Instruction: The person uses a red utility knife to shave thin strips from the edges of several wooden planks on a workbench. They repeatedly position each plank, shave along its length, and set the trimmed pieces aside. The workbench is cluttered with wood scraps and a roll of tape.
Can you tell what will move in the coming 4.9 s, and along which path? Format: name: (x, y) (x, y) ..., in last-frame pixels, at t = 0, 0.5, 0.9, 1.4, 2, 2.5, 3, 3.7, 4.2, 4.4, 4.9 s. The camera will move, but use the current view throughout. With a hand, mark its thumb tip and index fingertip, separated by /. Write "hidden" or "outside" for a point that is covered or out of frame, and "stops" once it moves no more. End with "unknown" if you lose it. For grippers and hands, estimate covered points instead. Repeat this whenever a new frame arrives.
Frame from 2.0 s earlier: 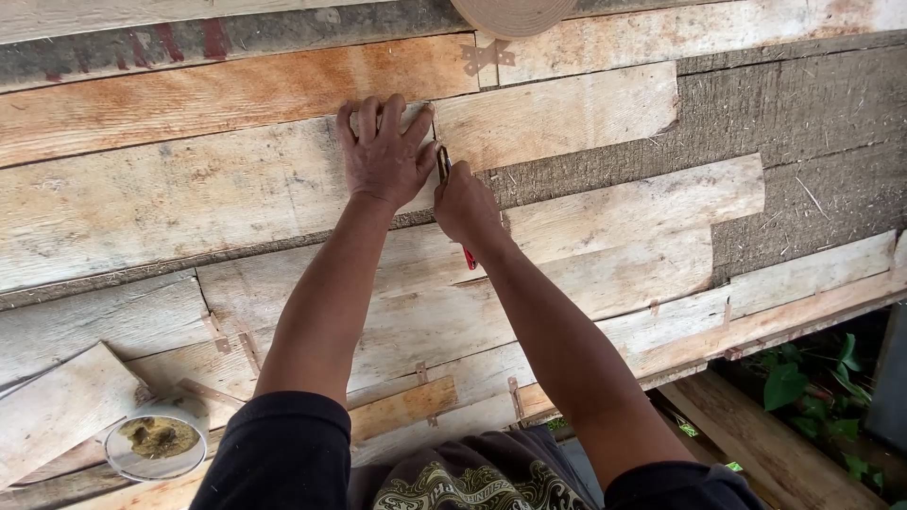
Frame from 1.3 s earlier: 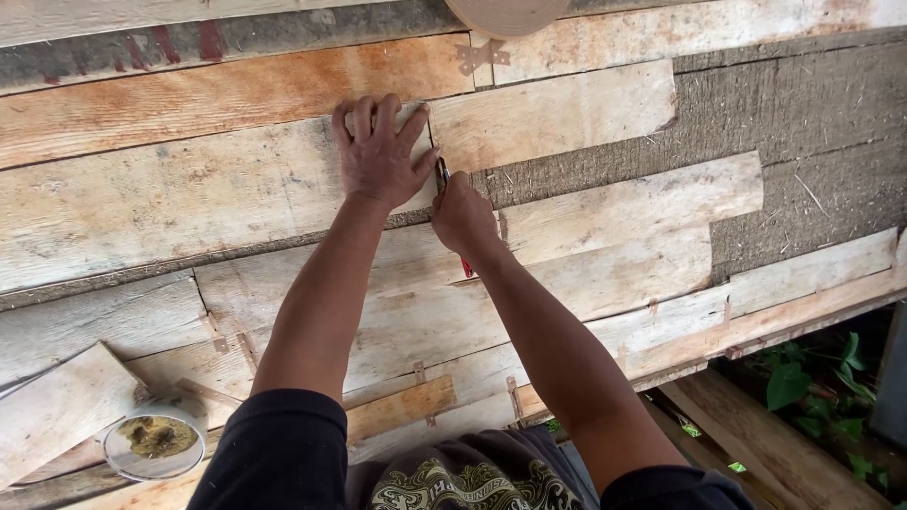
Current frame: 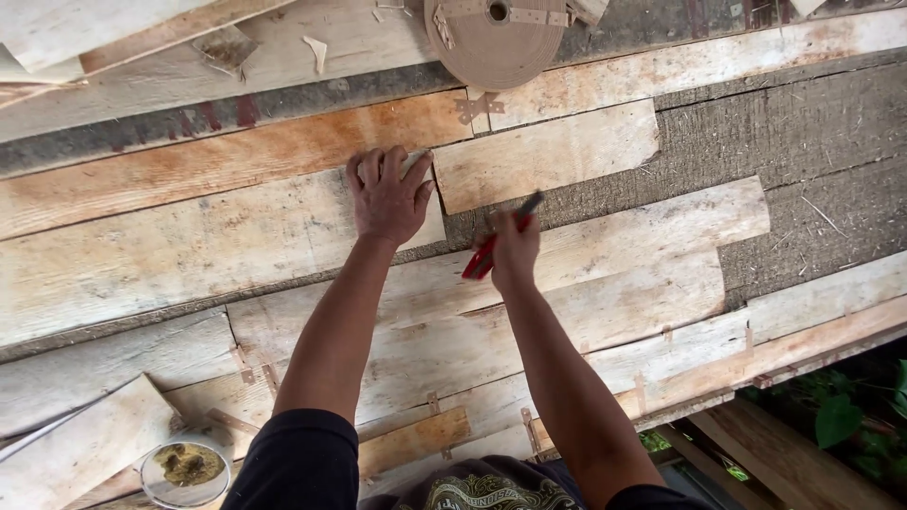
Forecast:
red utility knife: (500, 238) (500, 224) (520, 266) (548, 395) (567, 454) (697, 424) (760, 407) (771, 344) (855, 278) (884, 255) (864, 212)
short pale wood veneer plank: (546, 156) (554, 153) (569, 185) (423, 309) (417, 414) (578, 393) (655, 357) (671, 304) (778, 243) (823, 222) (834, 184)
left hand: (430, 180)/(427, 158) (429, 183)/(428, 159) (402, 205)/(396, 180) (438, 371)/(428, 353) (487, 405)/(477, 387) (591, 378)/(581, 364) (643, 351)/(635, 342) (652, 315)/(645, 306) (744, 269)/(734, 261) (787, 246)/(774, 242) (833, 206)/(804, 210)
right hand: (495, 211)/(505, 215) (502, 192)/(512, 205) (521, 233)/(532, 240) (527, 379)/(537, 356) (556, 440)/(561, 423) (693, 409)/(690, 394) (761, 390)/(761, 378) (777, 322)/(776, 315) (863, 256)/(859, 248) (896, 235)/(886, 226) (875, 189)/(864, 182)

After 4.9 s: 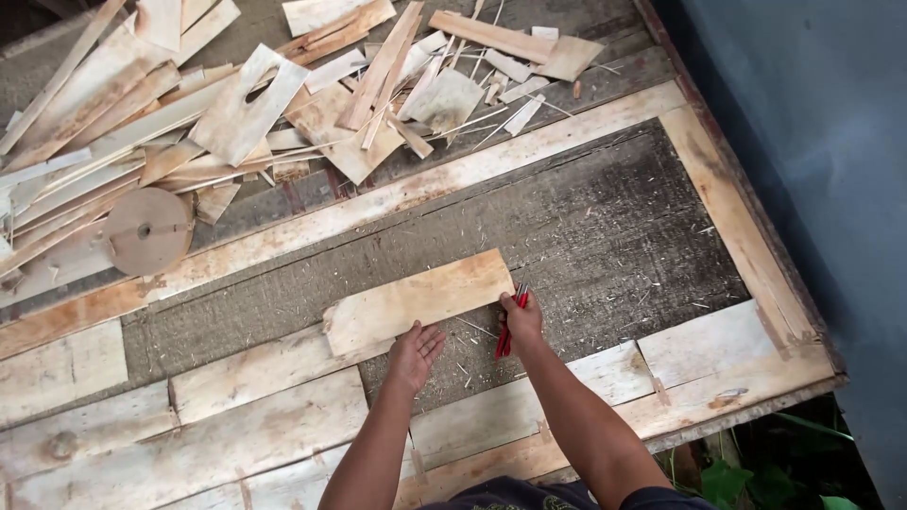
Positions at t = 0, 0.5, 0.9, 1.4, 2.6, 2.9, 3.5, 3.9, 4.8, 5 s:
red utility knife: (512, 317) (510, 313) (518, 290) (504, 264) (487, 236) (492, 246) (504, 279) (487, 234) (489, 248) (493, 265)
short pale wood veneer plank: (418, 300) (410, 294) (401, 272) (398, 259) stops
left hand: (418, 320)/(431, 324) (479, 311)/(471, 268) (466, 283)/(477, 259) (470, 249)/(466, 230) (470, 254)/(464, 220) stops
right hand: (505, 295)/(509, 289) (497, 292)/(505, 280) (505, 278)/(509, 281) (488, 255)/(498, 263) (483, 248)/(491, 243) (488, 257)/(497, 249) (499, 292)/(509, 290) (476, 241)/(486, 243) (483, 262)/(494, 259) (490, 279)/(500, 277)

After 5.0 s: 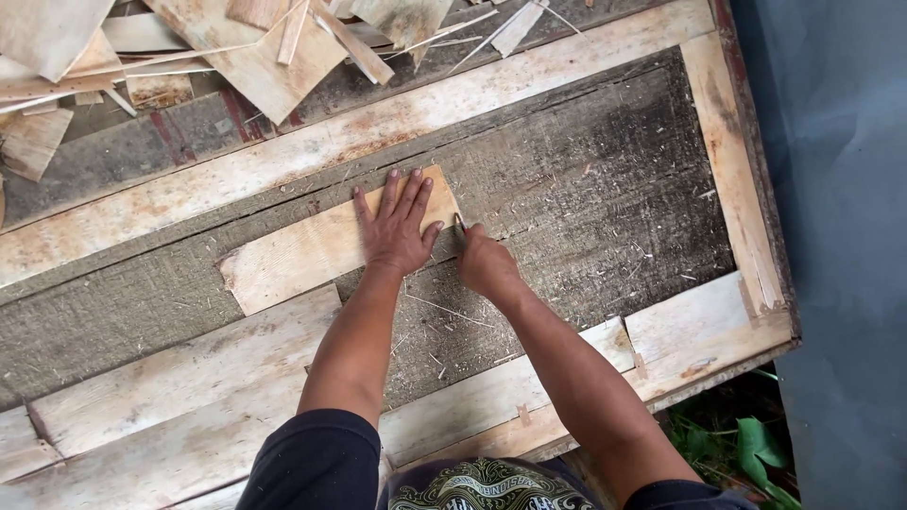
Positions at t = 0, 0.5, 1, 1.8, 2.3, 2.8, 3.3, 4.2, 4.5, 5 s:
red utility knife: (465, 238) (465, 216) (451, 195) (465, 236) (472, 228) (448, 194) (458, 218) (462, 206) (453, 194) (456, 207)
right hand: (462, 257)/(473, 252) (458, 224)/(468, 228) (443, 203)/(454, 203) (457, 258)/(470, 252) (461, 247)/(471, 247) (441, 202)/(452, 201) (451, 237)/(463, 234) (455, 213)/(466, 215) (445, 193)/(455, 197) (450, 218)/(462, 216)

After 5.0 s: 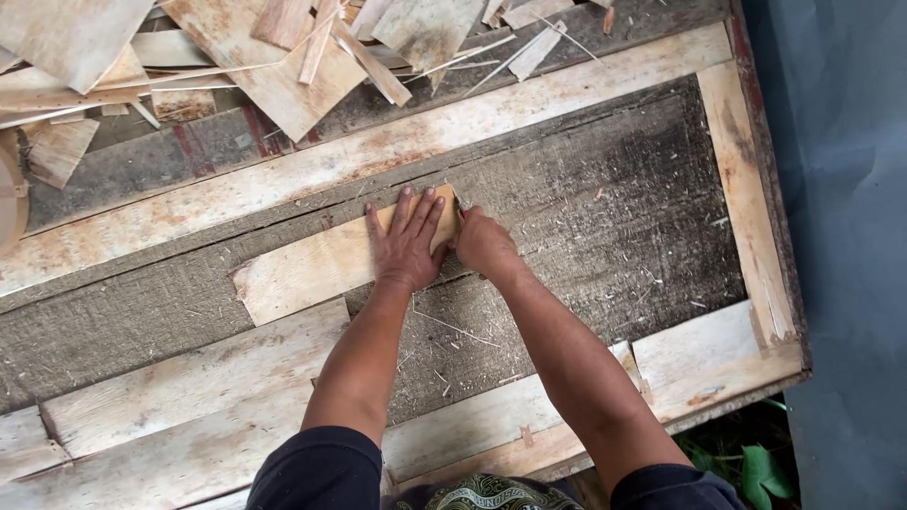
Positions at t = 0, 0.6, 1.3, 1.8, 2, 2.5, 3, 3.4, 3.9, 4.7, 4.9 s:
red utility knife: (466, 227) (481, 268) (461, 211) (470, 231) (496, 236) (472, 187) (482, 214) (481, 213) stops
right hand: (460, 237)/(472, 235) (478, 289)/(488, 287) (456, 215)/(465, 220) (465, 249)/(473, 250) (479, 235)/(486, 233) (459, 202)/(471, 194) (471, 221)/(479, 216) stops

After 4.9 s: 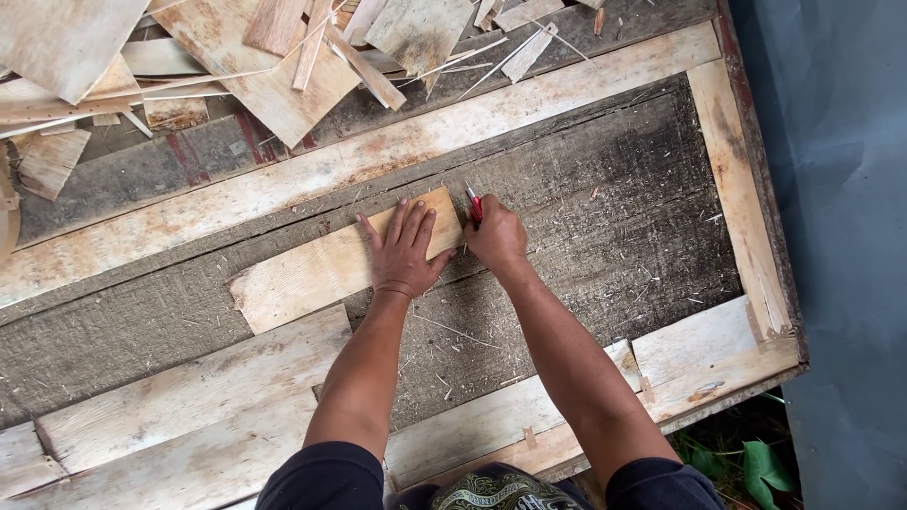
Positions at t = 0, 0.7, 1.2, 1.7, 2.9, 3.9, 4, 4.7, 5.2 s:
red utility knife: (476, 215) (479, 242) (473, 232) (575, 339) (476, 264) (494, 268) (498, 284) (500, 345) (480, 362)
short pale wood veneer plank: (344, 259) (349, 259) (350, 259) (360, 268) (342, 272) (366, 286) (373, 301) (426, 328) (433, 333)
left hand: (451, 249)/(434, 212) (447, 249)/(434, 211) (446, 248)/(434, 210) (490, 311)/(495, 283) (301, 351)/(275, 334) (226, 303)/(238, 306) (229, 319)/(233, 310) (319, 343)/(306, 333) (349, 379)/(316, 346)
right hand: (467, 230)/(480, 221) (463, 253)/(480, 249) (464, 248)/(476, 244) (567, 333)/(565, 331) (458, 255)/(467, 251) (502, 239)/(504, 235) (529, 251)/(510, 238) (494, 314)/(492, 319) (473, 327)/(476, 332)

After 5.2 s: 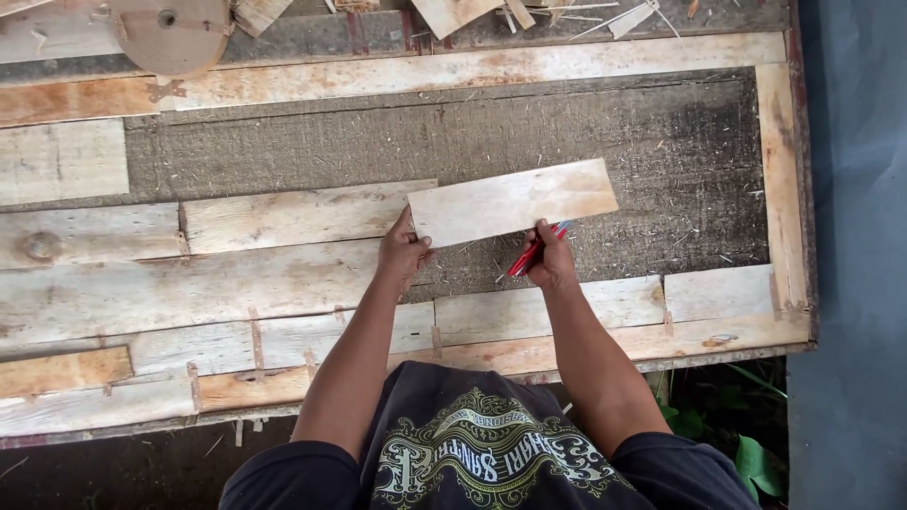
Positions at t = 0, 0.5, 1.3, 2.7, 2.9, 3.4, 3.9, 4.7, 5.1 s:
red utility knife: (536, 251) (502, 264) (428, 269) (411, 284) (396, 299) (364, 245) (329, 199) (335, 155) (332, 154)
short pale wood veneer plank: (512, 203) (517, 193) (399, 197) (251, 284) (242, 280) (222, 229) (179, 171) (180, 129) (183, 129)
left hand: (425, 240)/(404, 210) (440, 271)/(421, 260) (364, 291)/(369, 286) (317, 300)/(314, 302) (312, 296)/(310, 299) (180, 254)/(173, 247) (108, 206)/(103, 194) (141, 184)/(114, 156) (182, 186)/(160, 152)
right hand: (538, 219)/(539, 225) (491, 242)/(502, 241) (404, 256)/(421, 251) (388, 272)/(393, 263) (371, 304)/(379, 291) (346, 238)/(353, 231) (316, 195)/(325, 183) (322, 151)/(334, 152) (320, 149)/(332, 151)

